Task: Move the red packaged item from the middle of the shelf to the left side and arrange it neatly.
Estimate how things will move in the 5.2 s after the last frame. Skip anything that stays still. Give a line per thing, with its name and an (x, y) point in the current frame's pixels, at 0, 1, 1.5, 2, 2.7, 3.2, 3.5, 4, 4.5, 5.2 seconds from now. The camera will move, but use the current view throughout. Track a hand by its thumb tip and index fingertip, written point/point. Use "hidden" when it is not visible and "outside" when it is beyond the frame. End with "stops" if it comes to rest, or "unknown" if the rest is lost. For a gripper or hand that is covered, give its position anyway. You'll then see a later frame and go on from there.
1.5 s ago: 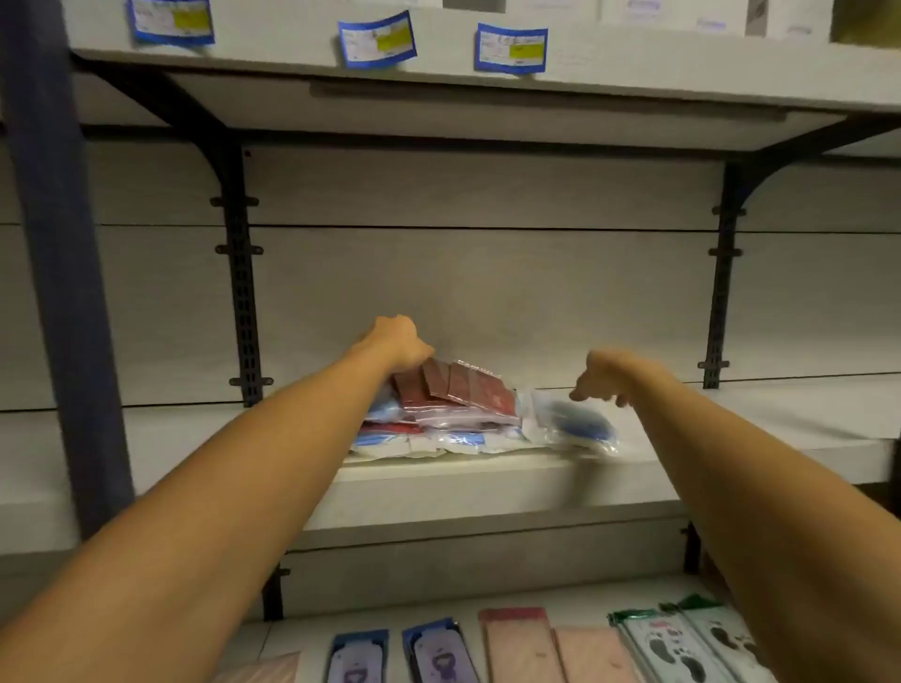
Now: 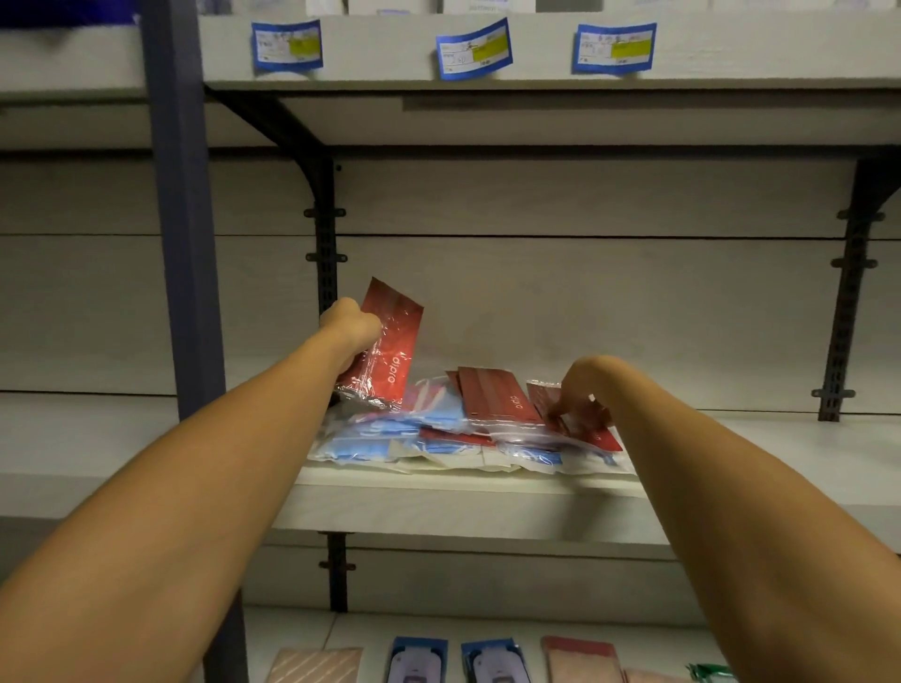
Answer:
red packaged face mask: (384, 345) (327, 330) outside outside outside outside outside outside outside outside
red packaged face mask: (574, 418) (472, 356) (241, 334) outside outside outside outside outside outside outside
left hand: (369, 325)/(366, 327) (319, 340)/(319, 310) outside outside outside outside outside outside outside outside
right hand: (556, 412)/(579, 421) (484, 347)/(492, 334) (269, 318)/(291, 301) outside/(3, 310) outside outside outside outside outside outside

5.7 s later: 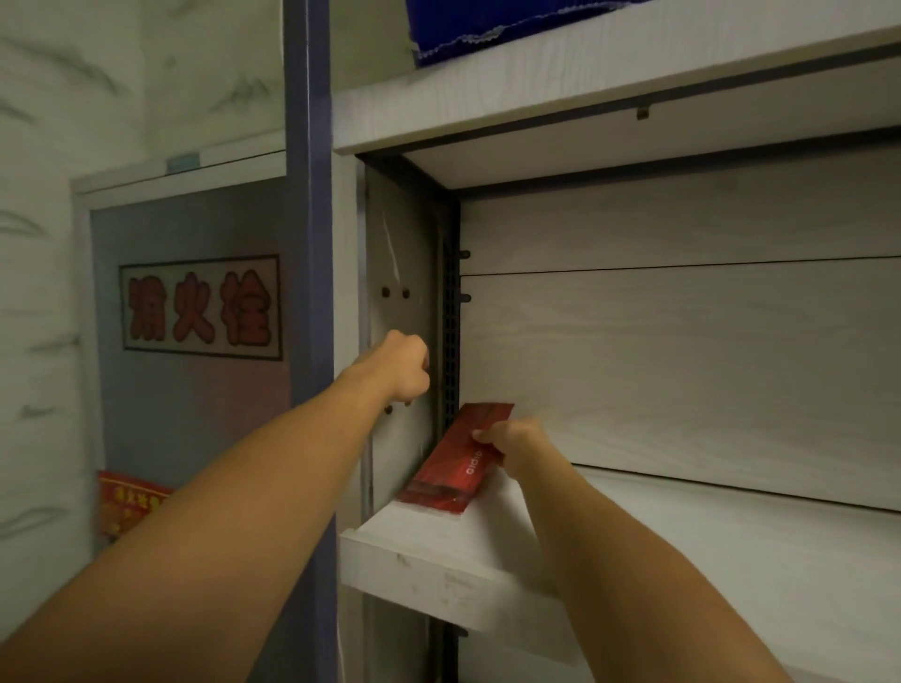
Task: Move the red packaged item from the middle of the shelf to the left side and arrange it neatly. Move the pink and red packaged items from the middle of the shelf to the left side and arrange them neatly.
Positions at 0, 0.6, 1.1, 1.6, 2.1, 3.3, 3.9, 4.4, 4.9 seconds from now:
red packaged face mask: (460, 452) (472, 483) (470, 479) (483, 478) stops
left hand: (411, 375)/(420, 373) (416, 388)/(430, 375) (422, 397)/(437, 381) (487, 432)/(500, 423) (698, 493)/(701, 494) unknown
right hand: (463, 441)/(486, 440) (465, 462)/(500, 458) (493, 465)/(502, 463) (594, 453)/(604, 437) outside unknown

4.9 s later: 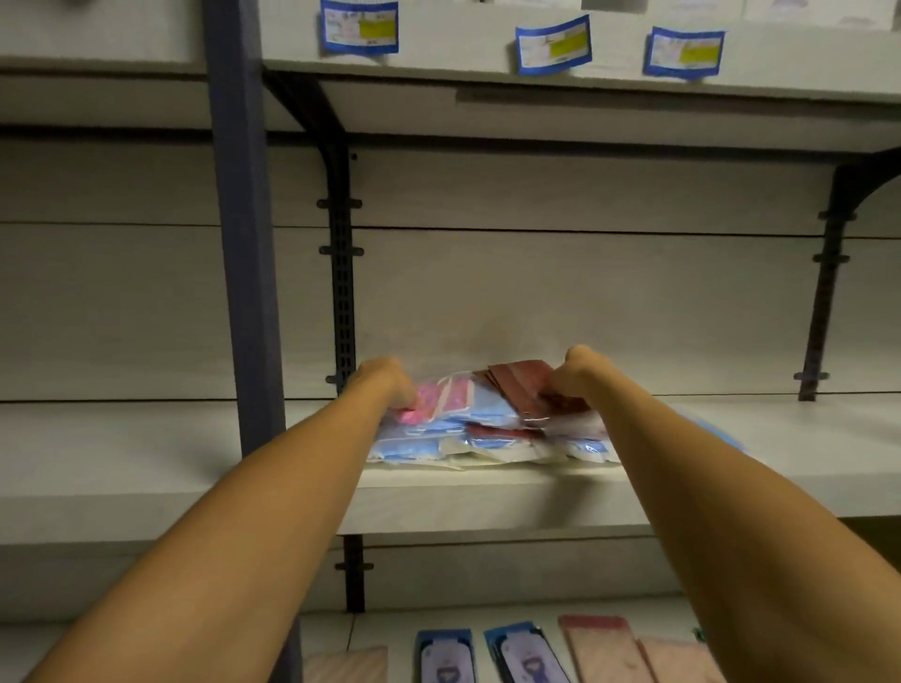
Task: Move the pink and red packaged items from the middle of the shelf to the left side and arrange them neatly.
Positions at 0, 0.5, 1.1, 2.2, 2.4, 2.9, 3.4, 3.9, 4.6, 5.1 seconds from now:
red packaged face mask: (532, 389) (546, 369) (532, 347) outside outside outside outside outside outside outside
pink patterned mask in clear bag: (435, 400) (420, 415) (428, 430) outside outside outside outside outside outside outside
left hand: (421, 407)/(398, 402) (403, 419)/(402, 405) (408, 438)/(415, 421) outside outside outside outside outside outside outside
right hand: (548, 385)/(566, 384) (569, 370)/(569, 370) (547, 364)/(545, 344) (30, 388)/(59, 374) outside outside outside outside outside outside

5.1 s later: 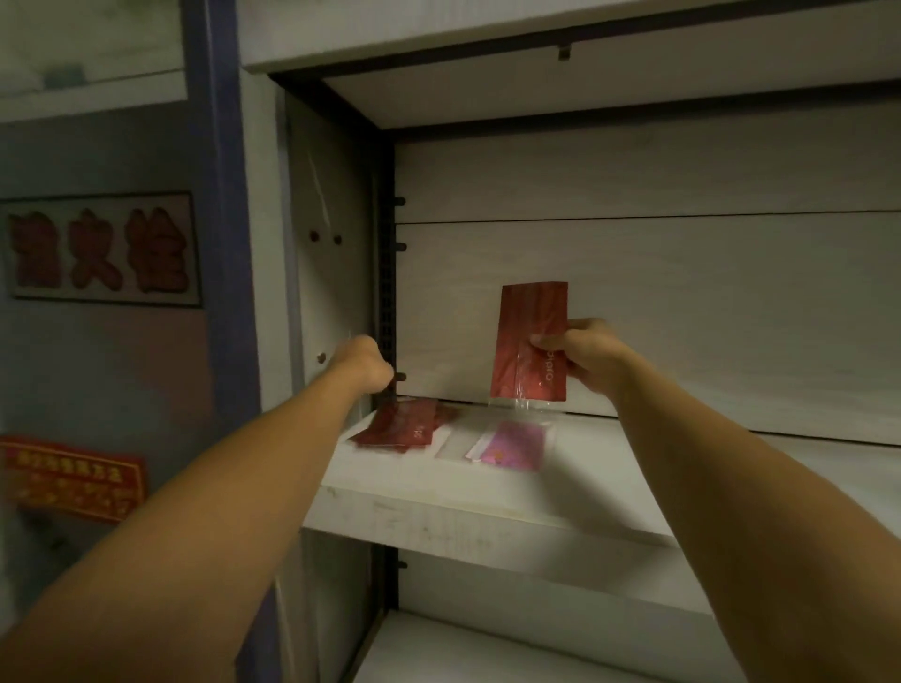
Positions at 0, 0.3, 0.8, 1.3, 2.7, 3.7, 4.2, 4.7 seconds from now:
red packaged face mask: (531, 341) (435, 362) (394, 401) (386, 410) (486, 500) hidden hidden hidden
left hand: (384, 375)/(376, 378) (346, 362)/(341, 366) (344, 361)/(348, 366) (349, 373)/(358, 376) outside outside outside outside
right hand: (529, 347)/(534, 338) (441, 369)/(452, 363) (404, 407)/(430, 399) (404, 406)/(453, 384) outside outside outside outside

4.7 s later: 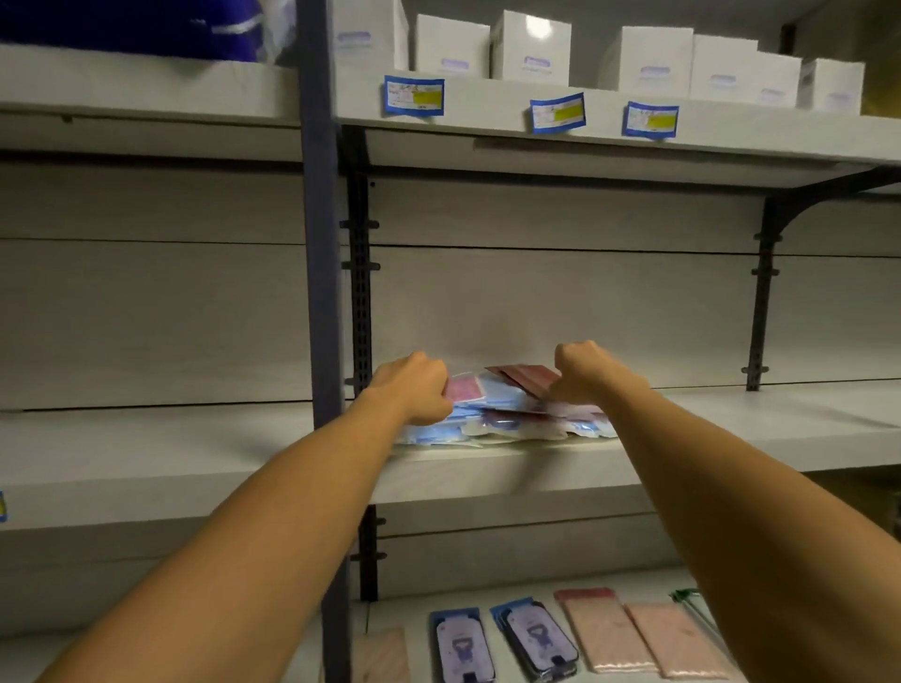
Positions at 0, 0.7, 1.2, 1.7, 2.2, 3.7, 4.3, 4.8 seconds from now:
pink patterned mask in clear bag: (463, 387) (463, 387) (456, 390) (454, 380) (453, 380) (212, 477) outside outside
red packaged face mask: (532, 379) (532, 379) (537, 382) (544, 380) (549, 378) (315, 415) (4, 451) outside
left hand: (437, 398)/(433, 402) (454, 379)/(446, 388) (455, 380)/(429, 379) (444, 382)/(433, 350) (443, 373)/(405, 339) (128, 454)/(107, 435) outside outside
right hand: (552, 386)/(566, 378) (546, 377)/(555, 380) (530, 376)/(536, 372) (540, 370)/(548, 351) (541, 373)/(548, 356) (338, 401)/(339, 379) (48, 430)/(68, 417) outside

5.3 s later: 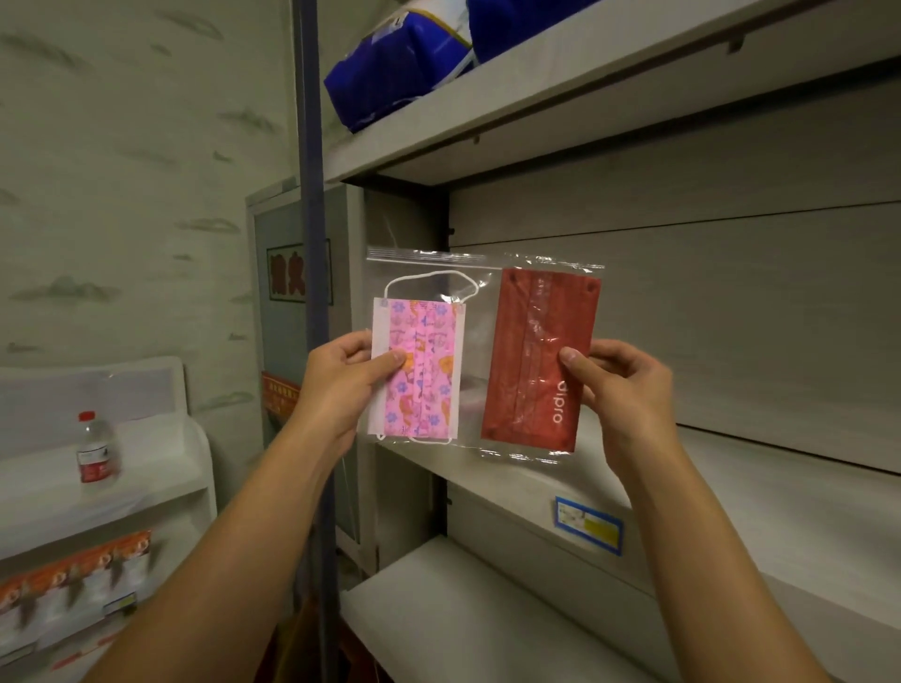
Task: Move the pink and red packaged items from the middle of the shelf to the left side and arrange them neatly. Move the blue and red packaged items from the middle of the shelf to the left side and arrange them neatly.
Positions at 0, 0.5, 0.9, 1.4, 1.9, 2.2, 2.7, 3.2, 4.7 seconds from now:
pink patterned mask in clear bag: (418, 368) (397, 350) (419, 339) (460, 358) (468, 389) (470, 400) stops
red packaged face mask: (539, 359) (483, 338) (466, 320) (463, 305) (471, 314) (466, 314) (460, 324) (413, 362) (381, 380)
left hand: (404, 355)/(401, 342) (404, 342)/(405, 334) (438, 338)/(438, 328) (481, 356)/(484, 343) (487, 387)/(484, 380) (490, 390)/(484, 381) (423, 344)/(423, 345) (376, 347)/(385, 346) (545, 405)/(564, 394)
right hand: (564, 353)/(569, 351) (514, 334)/(524, 331) (522, 321)/(526, 319) (510, 306)/(515, 302) (531, 315)/(527, 315) (525, 315)/(523, 316) (492, 325)/(501, 322) (435, 358)/(439, 360) (605, 440)/(645, 410)

